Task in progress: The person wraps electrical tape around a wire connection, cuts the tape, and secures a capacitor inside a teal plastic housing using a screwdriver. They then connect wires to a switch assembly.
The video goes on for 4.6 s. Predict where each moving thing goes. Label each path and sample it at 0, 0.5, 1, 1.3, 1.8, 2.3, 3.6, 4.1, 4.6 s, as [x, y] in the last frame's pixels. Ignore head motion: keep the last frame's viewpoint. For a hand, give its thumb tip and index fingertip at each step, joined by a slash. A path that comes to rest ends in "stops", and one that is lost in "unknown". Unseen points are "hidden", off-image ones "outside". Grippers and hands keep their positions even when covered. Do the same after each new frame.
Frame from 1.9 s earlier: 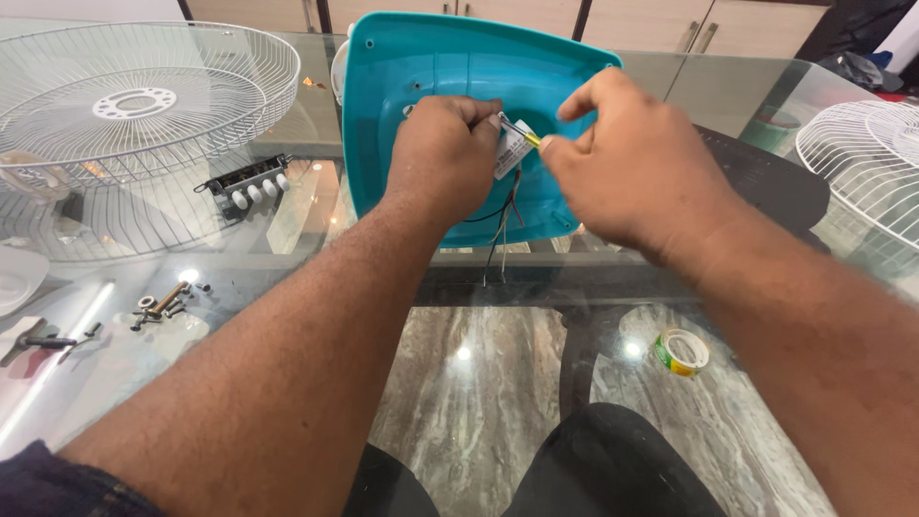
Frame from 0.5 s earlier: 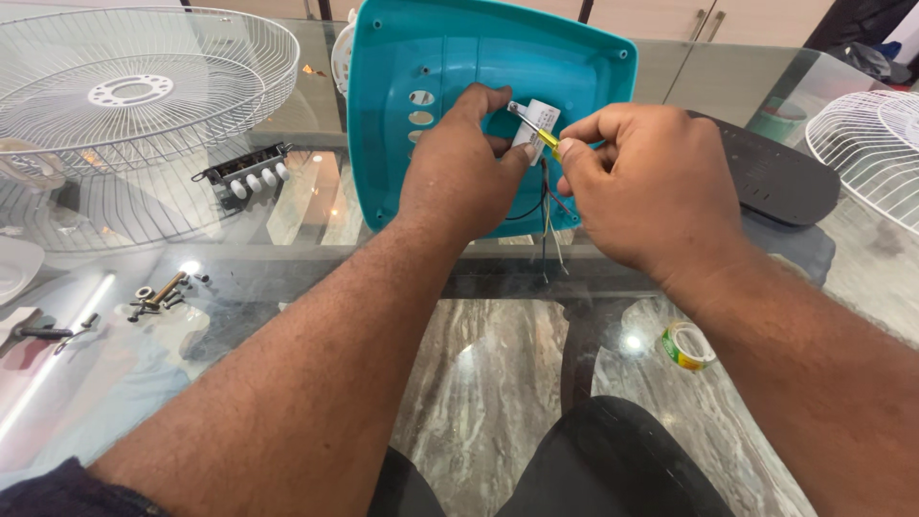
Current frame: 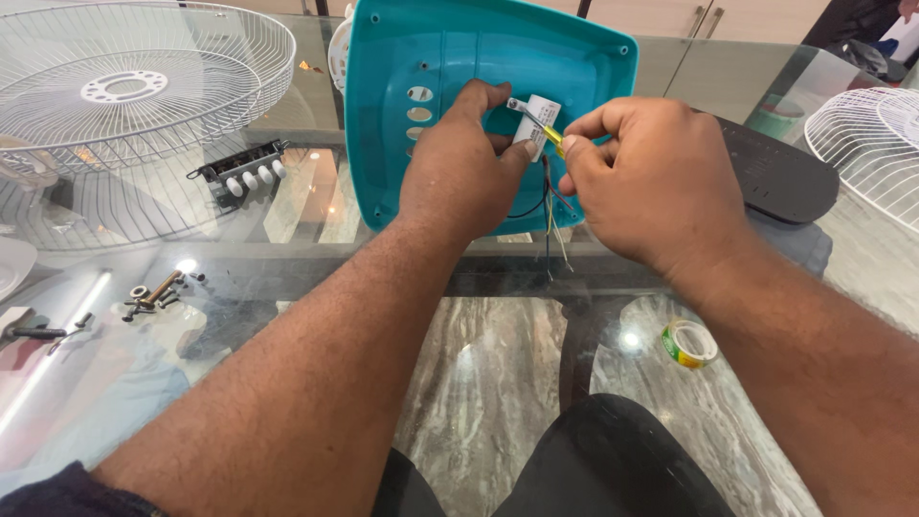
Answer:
yellow-handled screwdriver: [553, 136] [551, 135] [551, 130] [545, 135] [555, 154] [559, 139] [544, 153] [547, 162] [549, 141]
right hand: [573, 139]/[566, 144] [571, 141]/[568, 140] [564, 130]/[570, 158] [540, 153]/[556, 157] [520, 137]/[534, 145] [533, 106]/[537, 122] [529, 114]/[521, 136] [520, 115]/[528, 132] [543, 105]/[518, 122]

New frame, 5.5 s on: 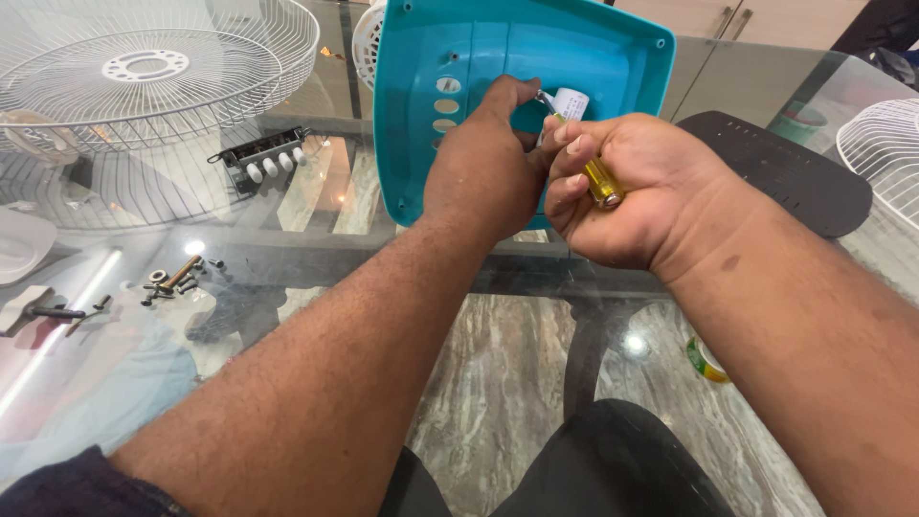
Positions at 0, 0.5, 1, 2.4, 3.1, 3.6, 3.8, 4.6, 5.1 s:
yellow-handled screwdriver: [589, 165] [627, 205] [516, 275] [269, 116] [320, 204] [324, 203] stops
left hand: [563, 147]/[532, 89] [503, 160]/[497, 77] [424, 194]/[423, 175] [270, 157]/[266, 168] [324, 235]/[301, 235] [320, 230]/[284, 214] [309, 201]/[285, 188] [298, 272]/[293, 249] [85, 293]/[64, 226]
right hand: [564, 127]/[556, 124] [630, 129]/[606, 180] [502, 294]/[517, 272] [572, 207]/[561, 230] [526, 287]/[515, 221] [534, 260]/[527, 233] [548, 243]/[547, 232] [481, 303]/[491, 276] [382, 333]/[394, 305]

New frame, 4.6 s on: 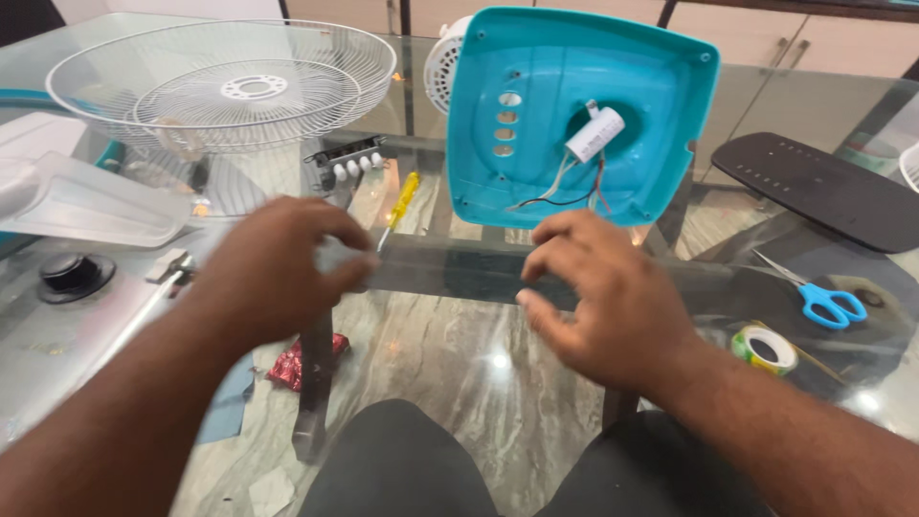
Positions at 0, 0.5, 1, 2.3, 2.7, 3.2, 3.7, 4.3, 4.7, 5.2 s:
black switch assembly with white buttons: [349, 159] [349, 159] [349, 159] [349, 159] [349, 159] [349, 159] [349, 159] [365, 152] [507, 196] [560, 236]
small white block with black pin: [168, 266] [168, 266] [132, 247] [373, 277] [367, 278] [360, 279] stops
bundle of thin coloured wires: [596, 188] [596, 188] [596, 188] [619, 201] [620, 190] [601, 207] [595, 206] [595, 206] [595, 206] [601, 210]
left hand: [366, 269]/[361, 249] [191, 282]/[178, 225] [169, 255]/[160, 232] [370, 288]/[380, 280] [376, 297]/[388, 279] [356, 297]/[369, 268] [332, 204]/[333, 145] [346, 133]/[364, 139] [506, 172]/[523, 194] [566, 226]/[576, 235]
right hand: [530, 302]/[540, 278] [439, 326]/[449, 302] [463, 323]/[472, 301] [617, 258]/[616, 238] [628, 238]/[619, 206] [619, 272]/[588, 239] [631, 256]/[641, 230] [605, 267]/[610, 256] [639, 227]/[636, 222] [611, 229]/[601, 245]

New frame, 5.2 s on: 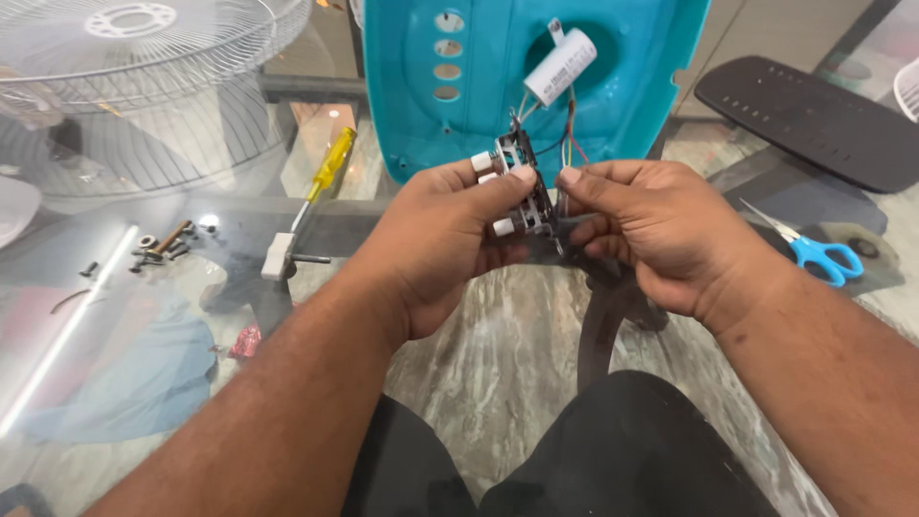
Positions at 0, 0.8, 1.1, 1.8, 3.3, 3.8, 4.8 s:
black switch assembly with white buttons: [520, 184] [523, 183] [521, 176] [504, 164] [521, 165] [513, 161] [490, 169]
bundle of thin coloured wires: [569, 149] [578, 149] [577, 151] [543, 154] [545, 154] [539, 144] [530, 158]
left hand: [527, 171]/[540, 181] [515, 161]/[548, 177] [510, 153]/[547, 171] [491, 137]/[531, 162] [509, 142]/[556, 159] [503, 138]/[536, 157] [518, 177]/[500, 172]
right hand: [582, 172]/[570, 192] [620, 167]/[621, 184] [614, 186]/[598, 199] [580, 198]/[576, 218] [594, 203]/[576, 215] [610, 201]/[595, 213] [543, 162]/[542, 150]

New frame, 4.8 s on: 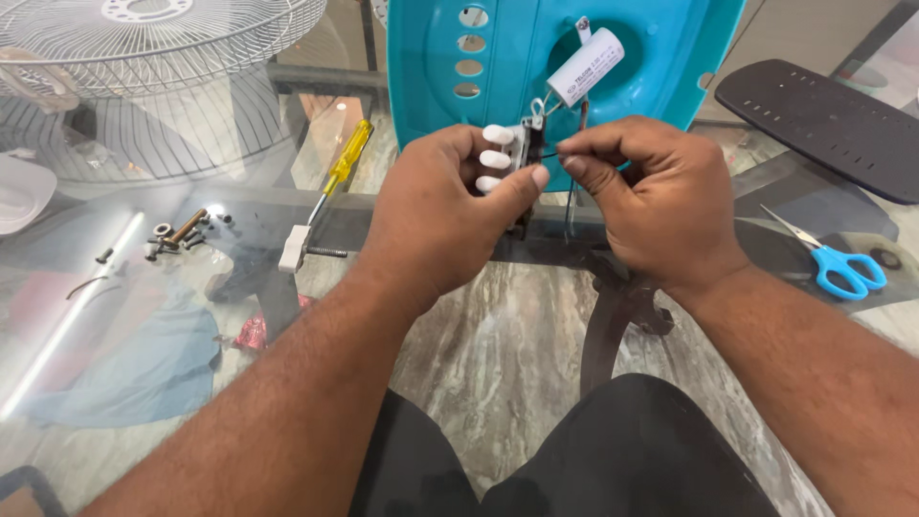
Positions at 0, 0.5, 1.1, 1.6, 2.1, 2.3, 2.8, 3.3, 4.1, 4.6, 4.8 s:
black switch assembly with white buttons: [517, 164] [519, 162] hidden hidden [531, 284] stops
left hand: [543, 173]/[523, 168] [542, 177]/[518, 166] [544, 219]/[504, 189] [560, 157]/[547, 169] [530, 146]/[527, 198] [545, 178]/[521, 170] [554, 165]/[542, 182] [531, 145]/[545, 180] [540, 150]/[520, 176] [534, 110]/[526, 193] [566, 122]/[508, 153]
right hand: [566, 160]/[567, 148] [576, 157]/[574, 151] [568, 167]/[570, 159] [565, 166]/[567, 151] [561, 175]/[559, 164] [560, 179]/[556, 166] [563, 173]/[563, 163] stops

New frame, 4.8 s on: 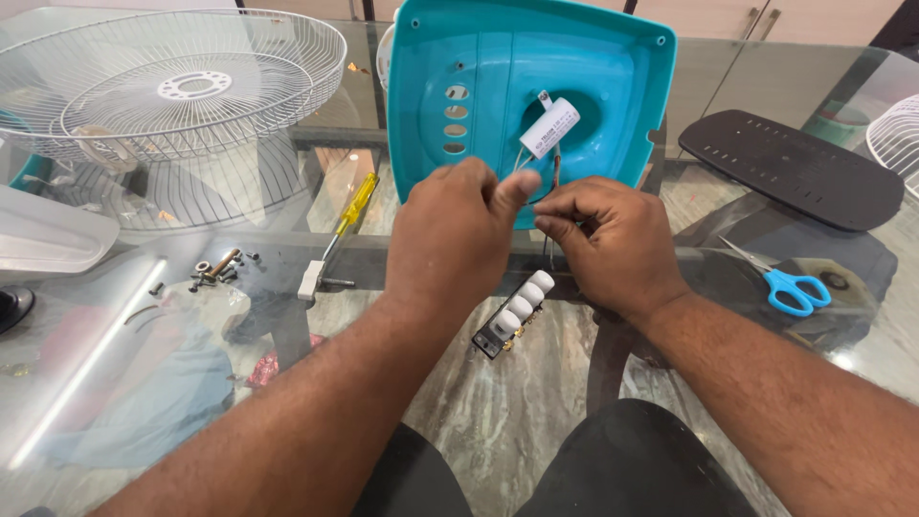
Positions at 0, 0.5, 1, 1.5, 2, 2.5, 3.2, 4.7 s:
black switch assembly with white buttons: [514, 313] [514, 313] [514, 313] [514, 313] [514, 313] [514, 313] [514, 313] [505, 200]
left hand: [534, 179]/[491, 205] [524, 200]/[509, 223] [515, 179]/[525, 235] [552, 222]/[543, 208] [537, 189]/[517, 222] [507, 152]/[487, 221] [524, 192]/[508, 220] [506, 229]/[526, 191]

